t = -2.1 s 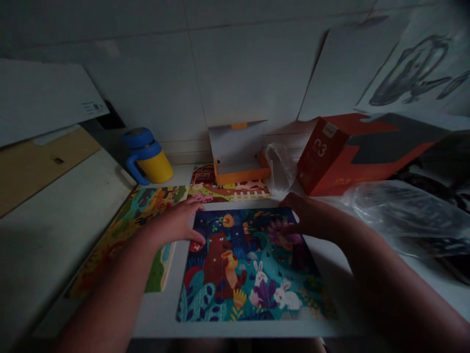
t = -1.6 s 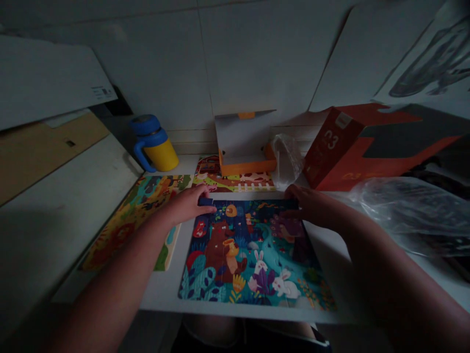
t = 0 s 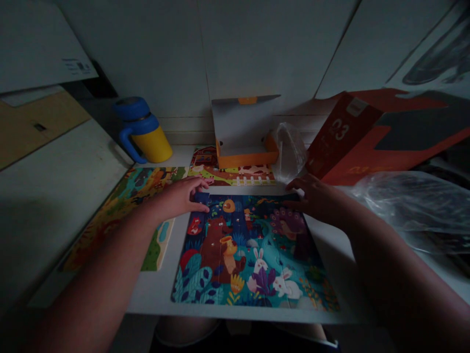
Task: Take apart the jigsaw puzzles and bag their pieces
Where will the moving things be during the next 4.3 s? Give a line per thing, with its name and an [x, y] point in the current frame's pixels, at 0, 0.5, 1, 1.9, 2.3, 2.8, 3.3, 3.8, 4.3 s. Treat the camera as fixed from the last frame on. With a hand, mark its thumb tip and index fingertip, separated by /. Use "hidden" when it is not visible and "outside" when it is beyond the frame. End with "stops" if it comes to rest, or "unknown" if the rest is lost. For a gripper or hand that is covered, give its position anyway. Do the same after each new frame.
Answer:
blue forest animal jigsaw puzzle: [252, 245] [252, 245] [252, 245] [248, 241] [250, 234] stops
left hand: [209, 209]/[208, 191] [209, 204]/[206, 199] [208, 205]/[206, 197] [209, 207]/[205, 198] [209, 202]/[206, 194] [208, 200]/[201, 189] [207, 204]/[197, 191] [208, 203]/[197, 189] [211, 196]/[207, 186]
right hand: [285, 201]/[288, 192] [289, 201]/[286, 198] [289, 202]/[286, 199] [271, 341]/[224, 293] [266, 304]/[226, 263] [253, 297]/[223, 258] [291, 197]/[299, 196] [287, 198]/[298, 193] [282, 197]/[286, 188]

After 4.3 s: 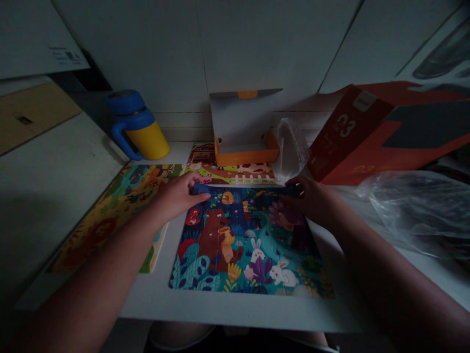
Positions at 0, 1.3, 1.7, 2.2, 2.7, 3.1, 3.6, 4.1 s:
dark blue corner puzzle pieces: hidden hidden hidden hidden [278, 193] [249, 208] [255, 208] [320, 199]
left hand: [208, 195]/[204, 184] [218, 194]/[215, 186] [216, 201]/[214, 188] [213, 200]/[212, 189] [217, 196]/[215, 186] [244, 214]/[246, 208] [248, 218]/[246, 206] [224, 202]/[225, 200]
right hand: [282, 197]/[287, 187] [272, 197]/[276, 188] [273, 199]/[278, 189] [279, 200]/[283, 191] [276, 196]/[275, 193] [252, 210]/[254, 203] [265, 204]/[261, 199] [316, 192]/[316, 190]

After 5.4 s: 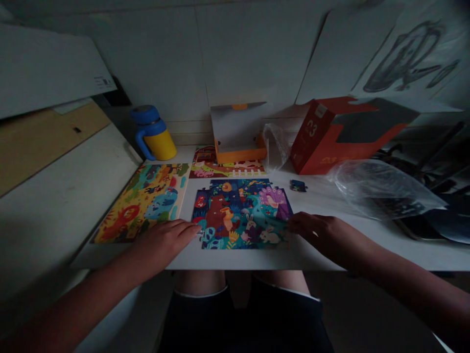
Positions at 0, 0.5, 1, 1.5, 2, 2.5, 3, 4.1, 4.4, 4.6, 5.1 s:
teal corner puzzle pieces: [288, 227] [245, 228] [241, 236] [244, 234] [238, 232] [237, 229] [241, 229] [272, 211] [298, 179] [298, 182] [298, 184]
left hand: [184, 235]/[199, 230] [231, 236]/[244, 224] [232, 235]/[242, 225] [235, 238]/[241, 227] [232, 228]/[237, 223] [231, 226]/[237, 222] [234, 231]/[238, 225] [239, 235]/[244, 234] [231, 246]/[234, 251] [233, 251]/[236, 256] [235, 257]/[237, 259]

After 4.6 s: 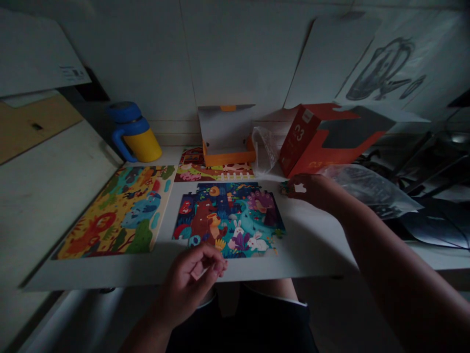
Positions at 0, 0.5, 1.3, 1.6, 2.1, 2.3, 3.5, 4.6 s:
teal corner puzzle pieces: [286, 186] [287, 188] [287, 200] hidden hidden hidden hidden hidden
left hand: [218, 264]/[221, 269] [220, 270]/[222, 272] [219, 265]/[221, 268] [188, 208]/[186, 198] [185, 213]/[186, 196] [186, 213]/[184, 196] [186, 215]/[179, 208] [181, 224]/[186, 207]
right hand: [289, 193]/[290, 190] [290, 196]/[289, 192] [290, 201]/[289, 199] [269, 209]/[265, 194] [270, 210]/[265, 191] [270, 209]/[266, 196] [267, 211]/[270, 208] [273, 218]/[266, 205]

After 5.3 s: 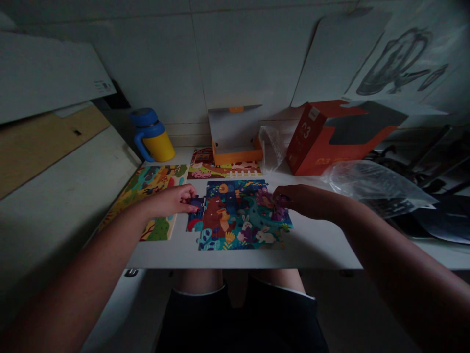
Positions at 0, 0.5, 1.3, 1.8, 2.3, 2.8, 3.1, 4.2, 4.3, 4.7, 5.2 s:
purple and blue puzzle pieces: [280, 201] [288, 201] [237, 202] [241, 181] [240, 192] [243, 187] [243, 186] [242, 191] [241, 191] [244, 190] [251, 192]
left hand: [199, 210]/[196, 201] [196, 208]/[194, 203] [223, 204]/[222, 198] [232, 183]/[230, 179] [239, 193]/[241, 191] [235, 188]/[233, 182] [237, 188]/[233, 182] [238, 195]/[241, 189] [238, 195]/[242, 189] [239, 194]/[243, 190] [212, 184]/[213, 183]
right hand: [278, 202]/[279, 205] [289, 200]/[286, 202] [247, 204]/[249, 205] [250, 179]/[253, 176] [244, 190]/[243, 185] [251, 184]/[253, 181] [250, 179]/[252, 180] [246, 193]/[241, 188] [244, 195]/[238, 188] [248, 195]/[243, 189] [248, 193]/[249, 194]

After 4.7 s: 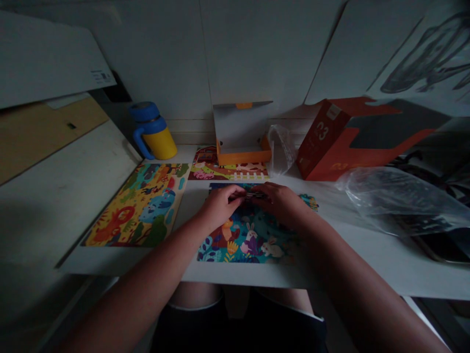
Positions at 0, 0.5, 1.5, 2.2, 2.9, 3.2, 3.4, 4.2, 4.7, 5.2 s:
purple and blue puzzle pieces: [250, 195] [257, 198] [247, 194] [252, 193] [272, 188] [312, 200] stops
left hand: [244, 199]/[248, 195] [214, 188]/[216, 186] [236, 197]/[242, 196] [242, 195]/[248, 188] [245, 195]/[250, 187] [246, 196]/[249, 189] [246, 196]/[248, 191] [240, 193]/[243, 187] [239, 191]/[243, 186] [219, 189]/[221, 186]
right hand: [253, 201]/[248, 193] [254, 198]/[255, 199] [253, 197]/[250, 190] [251, 200]/[252, 193] [273, 189]/[274, 187] [312, 197]/[312, 193] [312, 199]/[312, 196] [310, 211]/[304, 193] [312, 211]/[307, 188] [299, 243]/[290, 224]

